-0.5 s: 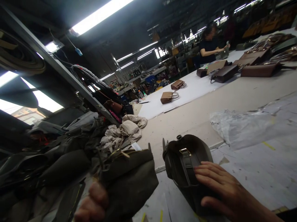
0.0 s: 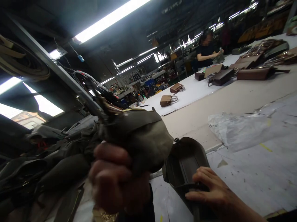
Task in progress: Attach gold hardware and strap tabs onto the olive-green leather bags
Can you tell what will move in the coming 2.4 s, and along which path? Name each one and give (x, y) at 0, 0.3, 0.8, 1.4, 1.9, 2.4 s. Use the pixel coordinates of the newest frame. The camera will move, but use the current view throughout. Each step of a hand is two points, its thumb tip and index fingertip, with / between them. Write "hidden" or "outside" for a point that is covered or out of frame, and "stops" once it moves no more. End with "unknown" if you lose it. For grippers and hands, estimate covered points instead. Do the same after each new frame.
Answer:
olive-green leather bag: (188, 171) (199, 170) (195, 173) (196, 192) (193, 185) (195, 187)
olive-green zippered fabric pouch: (161, 171) (178, 166) (166, 171) (176, 164) (181, 167) (187, 177)
right hand: (197, 191)/(188, 196) (202, 192)/(198, 199) (204, 193)/(192, 194) (189, 160)/(182, 159) (196, 159)/(182, 147) (199, 165)/(184, 155)

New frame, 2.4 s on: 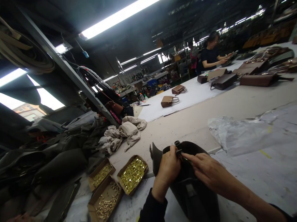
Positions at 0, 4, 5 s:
olive-green leather bag: (191, 188) (175, 185) (177, 181)
olive-green zippered fabric pouch: (185, 178) hidden (174, 171)
left hand: (177, 158)/(180, 154) (168, 152)/(172, 152) (167, 158)/(172, 158)
right hand: (197, 167)/(183, 156) (149, 163)/(152, 160) (168, 155)/(169, 156)

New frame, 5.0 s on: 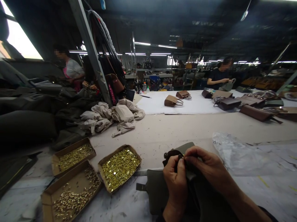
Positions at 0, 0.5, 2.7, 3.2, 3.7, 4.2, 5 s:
olive-green leather bag: (195, 192) (196, 194) hidden (189, 191) (197, 195) (205, 197) (189, 219)
olive-green zippered fabric pouch: (191, 179) (192, 180) hidden (195, 187) (205, 200) (210, 203) (183, 210)

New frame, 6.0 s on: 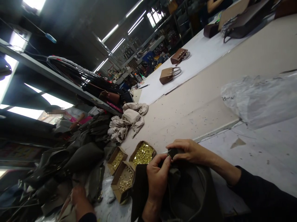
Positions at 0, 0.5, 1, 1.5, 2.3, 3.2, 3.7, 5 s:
olive-green leather bag: (188, 194) (187, 195) (187, 190) (187, 185) (188, 188) (188, 187) (189, 185) (188, 184)
olive-green zippered fabric pouch: (177, 186) (177, 187) (179, 183) (183, 177) (182, 180) (182, 180) hidden hidden
left hand: (170, 157)/(171, 159) (171, 157)/(172, 157) (172, 159)/(173, 159) (174, 161)/(177, 160) (169, 162)/(174, 155) stops
right hand: (173, 157)/(166, 150) (174, 150)/(168, 147) (172, 147)/(168, 149) (172, 147)/(168, 149) (173, 148)/(169, 149) (172, 149)/(168, 150) (172, 151)/(168, 151) (172, 151)/(168, 152)

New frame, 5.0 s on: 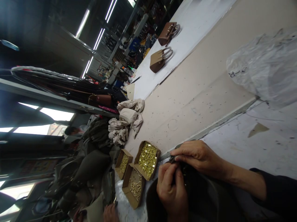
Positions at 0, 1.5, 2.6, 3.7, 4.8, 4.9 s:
olive-green leather bag: (202, 199) (201, 216) (191, 218) (195, 209) (196, 216) (196, 215)
olive-green zippered fabric pouch: hidden hidden (188, 214) (190, 206) stops
left hand: (175, 169)/(179, 166) (173, 172)/(171, 165) (173, 183)/(173, 176) (173, 171)/(174, 158) (176, 168)/(173, 156) (176, 167)/(173, 156)
right hand: (176, 157)/(171, 158) (178, 174)/(171, 170) (182, 178)/(175, 178) (182, 165)/(172, 159) (185, 173)/(170, 159) (185, 172)/(171, 158)

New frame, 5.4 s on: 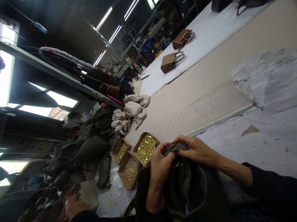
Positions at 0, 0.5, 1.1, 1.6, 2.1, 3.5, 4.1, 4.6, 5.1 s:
right hand: (179, 152)/(173, 148) (180, 151)/(173, 148) (179, 152)/(173, 147) (177, 153)/(174, 147) (178, 152)/(174, 148) (176, 151)/(182, 145) (175, 153)/(173, 151) (179, 151)/(181, 153) (176, 153)/(172, 149)

